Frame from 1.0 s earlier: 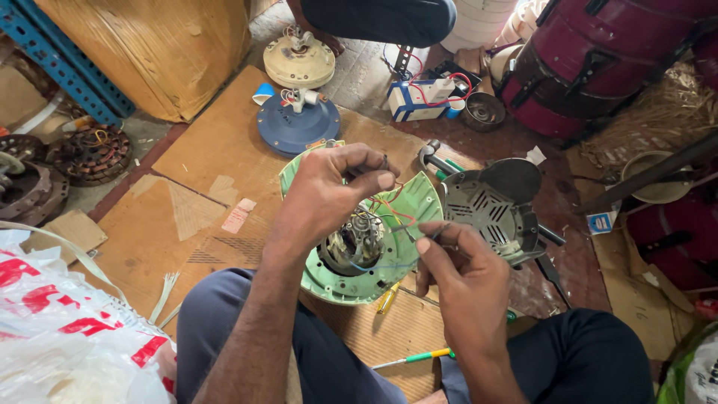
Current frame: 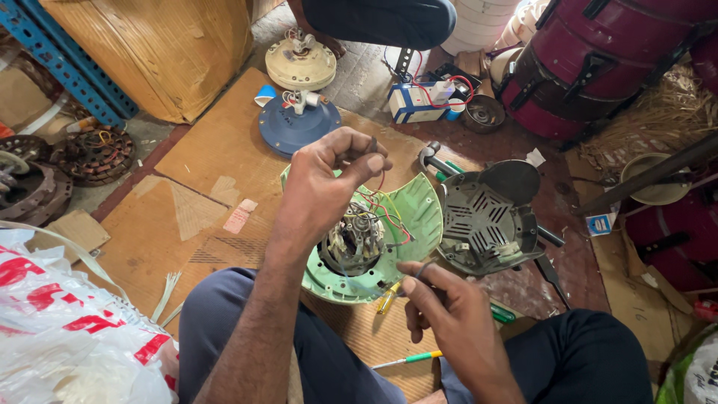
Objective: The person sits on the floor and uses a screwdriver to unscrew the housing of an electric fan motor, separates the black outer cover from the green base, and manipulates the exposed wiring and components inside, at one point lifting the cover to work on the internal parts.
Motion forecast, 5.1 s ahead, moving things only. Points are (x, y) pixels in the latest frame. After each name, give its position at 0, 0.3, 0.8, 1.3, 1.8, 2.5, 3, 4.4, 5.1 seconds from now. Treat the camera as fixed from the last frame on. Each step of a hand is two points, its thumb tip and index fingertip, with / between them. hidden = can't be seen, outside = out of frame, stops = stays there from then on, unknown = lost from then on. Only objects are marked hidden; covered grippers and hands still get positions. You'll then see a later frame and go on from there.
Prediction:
black vented plastic motor cover: (489, 215) (489, 215) (489, 215) (575, 164) (490, 86) (472, 93) (532, 77) (487, 93) (436, 96)
motor wire with black-sleeved tip: (372, 149) (376, 149) (390, 157) (400, 162) (394, 160) hidden hidden hidden hidden
left hand: (379, 159)/(379, 152) (377, 166)/(380, 153) (387, 170)/(391, 159) (396, 179)/(399, 160) (388, 173)/(390, 159) (435, 197)/(431, 180) (435, 196)/(433, 182) (372, 136)/(416, 142) (354, 157)/(355, 158)
right hand: (407, 283)/(396, 269) (510, 274)/(500, 282) (536, 244)/(512, 248) (581, 245)/(572, 219) (512, 177)/(509, 153) (483, 192)/(507, 152) (495, 195)/(504, 158) (465, 194)/(517, 163) (474, 191)/(535, 128)

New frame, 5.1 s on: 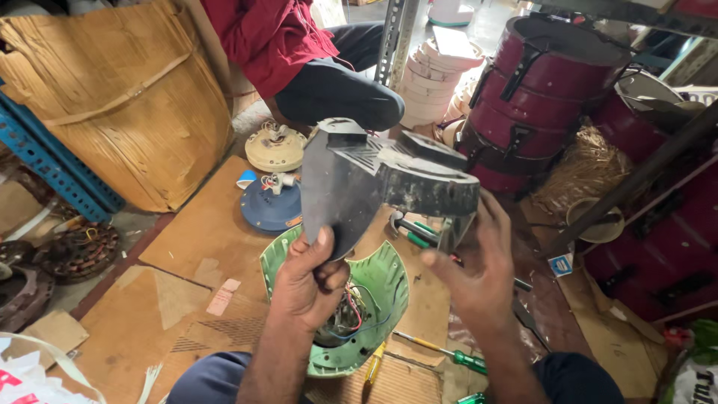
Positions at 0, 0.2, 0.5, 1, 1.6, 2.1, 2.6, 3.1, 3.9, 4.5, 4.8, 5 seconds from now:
black vented plastic motor cover: (384, 182) (372, 176) (368, 172) (371, 181) (378, 210) (382, 220) (461, 178) (514, 186) (517, 198) (510, 232) (500, 236) (496, 236)
motor wire with black-sleeved tip: hidden hidden hidden hidden hidden hidden (316, 261) hidden hidden (340, 239) stops
left hand: (324, 234)/(325, 235) (322, 230)/(318, 235) (323, 232)/(321, 235) (326, 231)/(326, 235) (279, 211)/(308, 216) (286, 207)/(310, 212) (268, 202)/(332, 213) (314, 336)/(344, 301) (331, 244)/(338, 228) (336, 253)/(340, 238) stops
right hand: (428, 255)/(467, 198) (490, 200)/(448, 167) (417, 224)/(446, 135) (440, 227)/(444, 169) (471, 198)/(462, 176) (460, 188)/(440, 185) (536, 173)/(512, 177) (604, 184)/(566, 179) (579, 236)/(560, 216) (567, 263)/(552, 254) stops

